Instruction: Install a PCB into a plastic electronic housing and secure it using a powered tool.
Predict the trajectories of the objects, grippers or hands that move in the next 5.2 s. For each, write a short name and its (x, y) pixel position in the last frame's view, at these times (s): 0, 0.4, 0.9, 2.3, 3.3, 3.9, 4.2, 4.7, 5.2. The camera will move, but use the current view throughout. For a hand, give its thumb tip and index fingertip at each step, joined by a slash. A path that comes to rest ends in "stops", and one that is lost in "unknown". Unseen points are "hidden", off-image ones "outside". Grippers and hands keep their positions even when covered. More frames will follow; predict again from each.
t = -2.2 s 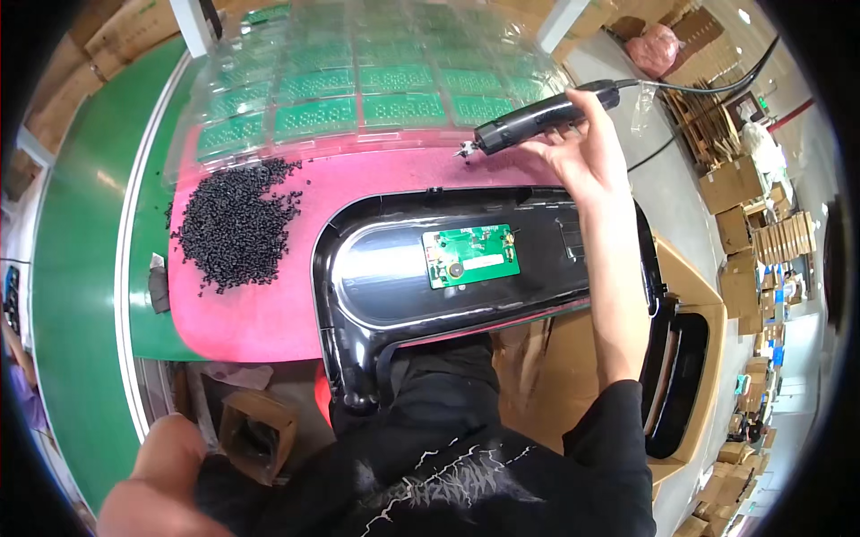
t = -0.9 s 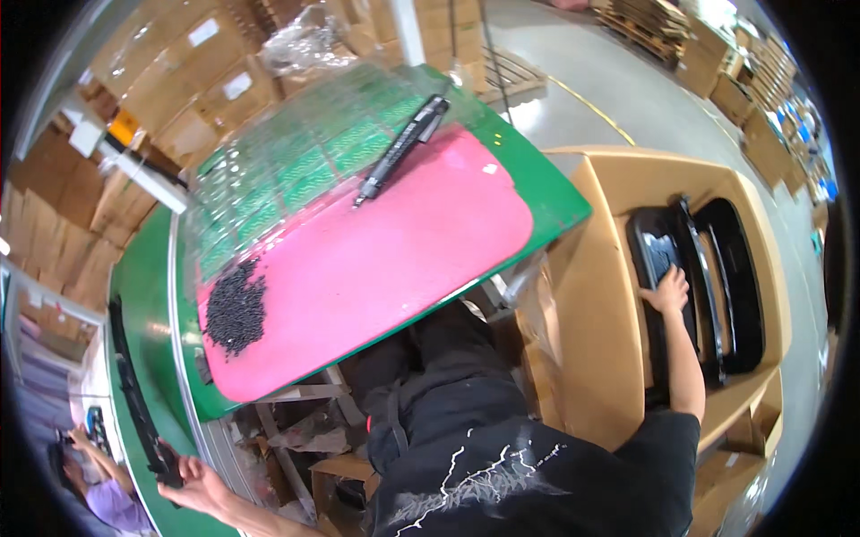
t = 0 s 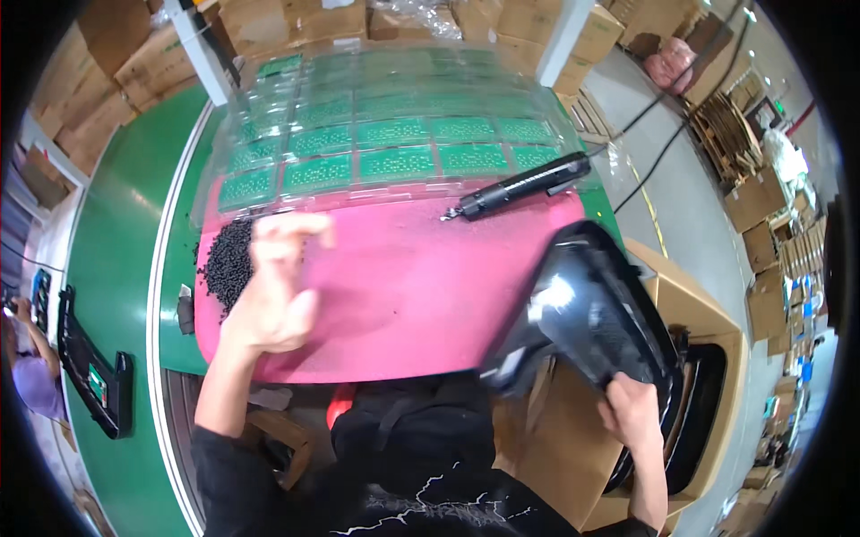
black electric screwdriver: (524, 185) (524, 185) (524, 185) (524, 185) (524, 185) (524, 185) (524, 185) (524, 185) (475, 176)
black plastic housing: (591, 315) (439, 312) (424, 314) (413, 299) stops
green circuit board: (279, 66) (279, 66) (276, 74) (398, 264) (392, 286) (393, 284) (390, 285) (379, 283) (378, 287)
left hand: (318, 295)/(300, 249) (378, 266)/(377, 246) (372, 281)/(375, 253) (363, 283)/(376, 221) (357, 321)/(356, 270) (357, 320)/(356, 267) (356, 319)/(355, 266) (352, 322)/(353, 258) (366, 299)/(355, 260)
right hand: (607, 402)/(617, 404) (390, 214)/(403, 204) (277, 93)/(285, 75) (460, 256)/(454, 239) (444, 313)/(437, 265) (447, 311)/(437, 264) (443, 312)/(435, 265) (447, 313)/(447, 234) (505, 151)/(524, 127)

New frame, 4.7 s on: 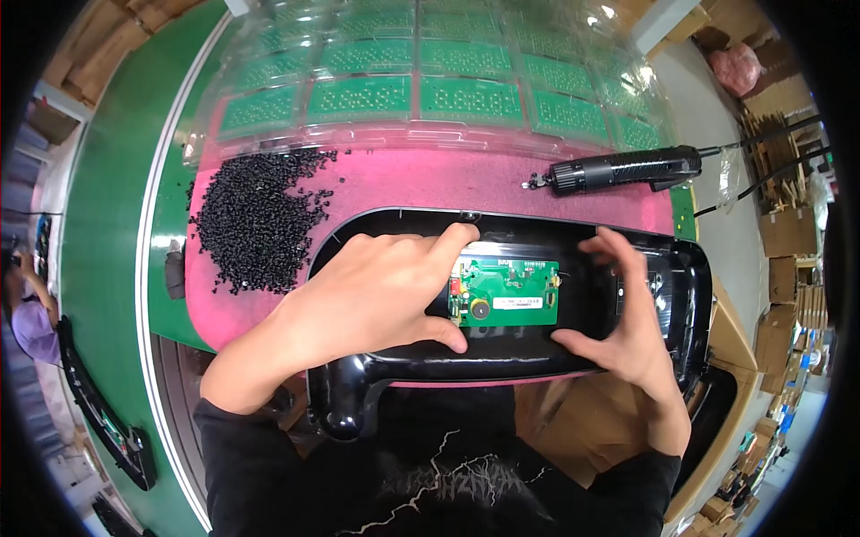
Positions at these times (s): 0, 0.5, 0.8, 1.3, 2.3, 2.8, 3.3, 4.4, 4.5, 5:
black electric screwdriver: (622, 169) (620, 154) (629, 132) (656, 248) (662, 311) (672, 320) (662, 332) (683, 331) (697, 313) (666, 331)
green circuit board: (505, 291) (502, 292) (501, 284) (495, 274) (504, 267) stops
left hand: (451, 338)/(462, 243) (483, 314)/(459, 242) (481, 289)/(455, 228) (456, 251)/(473, 256) (471, 294)/(484, 283) (475, 286)/(477, 268) (477, 292)/(482, 278) (477, 282)/(472, 267) (475, 276)/(467, 262) (480, 301)/(477, 282)
right hand: (568, 330)/(600, 235) (669, 143)/(688, 120) (652, 98)/(644, 74) (783, 236)/(742, 196) (776, 364)/(748, 300) (762, 410)/(754, 325) (749, 420)/(747, 339) (750, 434)/(756, 338) (763, 403)/(754, 299) (754, 411)/(747, 337)

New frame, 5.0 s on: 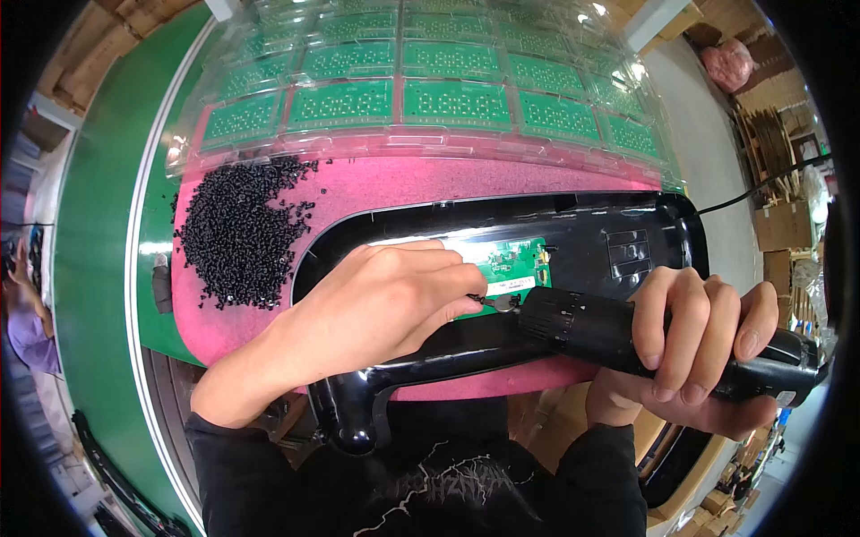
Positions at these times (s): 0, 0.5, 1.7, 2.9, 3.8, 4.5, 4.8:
black electric screwdriver: (665, 342) (665, 340) (682, 241) (658, 345) (645, 341) (591, 315) (549, 299)
left hand: (472, 311)/(468, 291) (467, 312)/(464, 295) (446, 311)/(450, 300) (464, 317)/(477, 301) (449, 285)/(450, 269) (428, 248)/(425, 239) (436, 254)/(426, 244)
right hand: (755, 425)/(750, 349) (754, 425)/(746, 348) (749, 258)/(671, 187) (747, 428)/(736, 358) (726, 448)/(722, 351) (678, 419)/(628, 269) (611, 382)/(561, 223)

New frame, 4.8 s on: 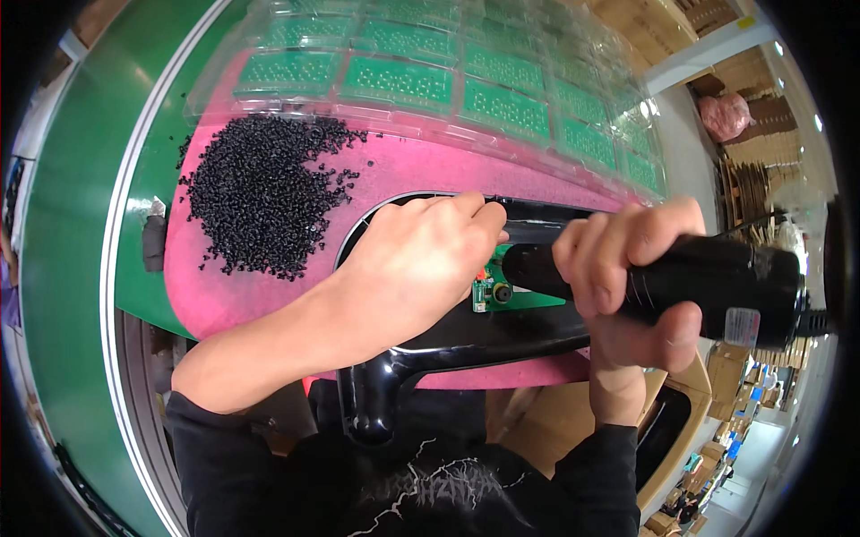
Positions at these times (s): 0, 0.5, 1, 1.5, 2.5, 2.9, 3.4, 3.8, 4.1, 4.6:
black electric screwdriver: (652, 282) (661, 279) (671, 319) (661, 334) (665, 318) (655, 323) (652, 333) stops
left hand: (484, 245)/(476, 234) (473, 259)/(472, 243) (500, 273)/(504, 261) (496, 274)/(492, 252) (483, 254)/(500, 245) (502, 244)/(503, 237) (500, 251)/(508, 236) (492, 256)/(500, 242) (492, 257)/(500, 244) (493, 282)/(493, 263)
right hand: (709, 324)/(647, 232) (712, 313)/(646, 222) (750, 392)/(732, 304) (725, 412)/(694, 310) (741, 384)/(709, 294) (724, 395)/(681, 295) (709, 408)/(671, 306) (703, 412)/(672, 311) (679, 444)/(649, 314) (701, 427)/(669, 306)

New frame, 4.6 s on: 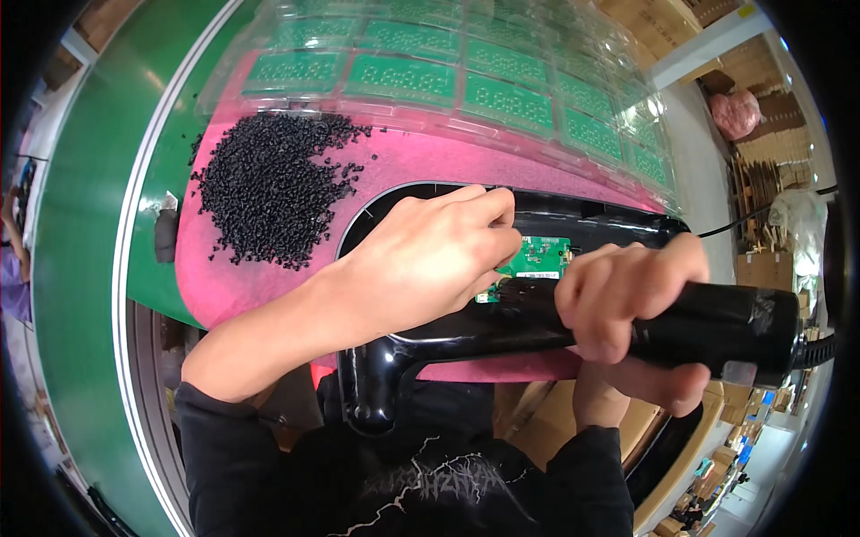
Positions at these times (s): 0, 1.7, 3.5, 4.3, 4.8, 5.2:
black electric screwdriver: (652, 320) (704, 298) (639, 197) stops
black plastic housing: (519, 282) (519, 282) (520, 293) (78, 251) outside outside
green circuit board: (527, 266) (527, 266) (529, 341) (65, 283) (57, 294) (57, 294)
clear plastic tray: (454, 64) (454, 64) (454, 64) (470, 36) (467, 18) hidden
left hand: (494, 272)/(494, 253) (438, 151)/(438, 111) (386, 272)/(423, 251) (59, 300)/(68, 270) (67, 345)/(66, 327) (109, 325)/(93, 339)
right hand: (705, 420)/(668, 289) (748, 324)/(703, 252) outside (563, 182)/(576, 135) (624, 102)/(636, 78) unknown

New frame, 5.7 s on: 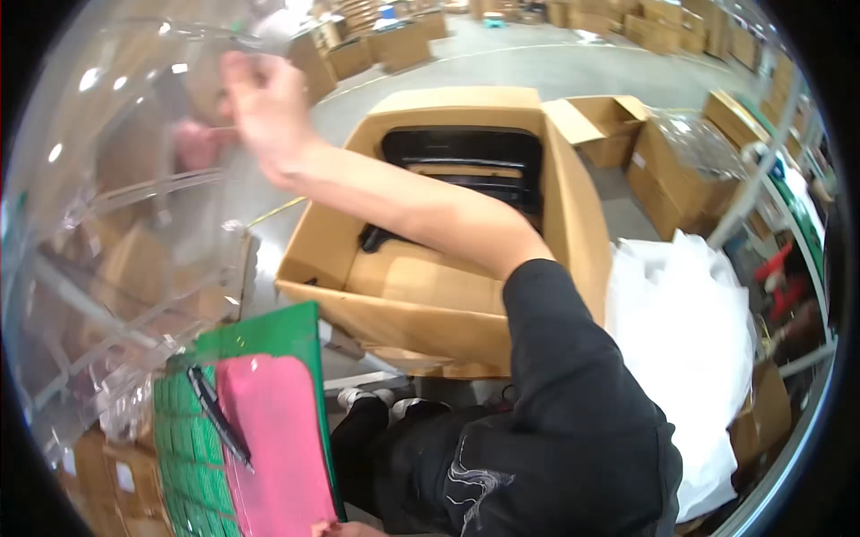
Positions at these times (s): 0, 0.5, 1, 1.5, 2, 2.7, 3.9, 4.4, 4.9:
clear plastic tray: (134, 201) (506, 171) (646, 127) (529, 232) (582, 177) (678, 141) (678, 141) hidden hidden
black plastic housing: (403, 231) (403, 231) (403, 231) (403, 231) (403, 231) (403, 231) (362, 245) (201, 484) (252, 534)
left hand: outside (389, 457)/(369, 446) (424, 432)/(423, 418) (440, 399)/(440, 394) (443, 407)/(445, 402) (441, 414)/(444, 411) (407, 452)/(409, 450) outside/(273, 533) (282, 514)/(273, 516)
right hand: (229, 51)/(229, 68) (582, 168)/(589, 164) (699, 126)/(689, 126) (639, 262)/(641, 256) (684, 194)/(685, 185) (610, 142)/(609, 137) (455, 258)/(462, 252) (389, 334)/(379, 323) (213, 432)/(199, 433)

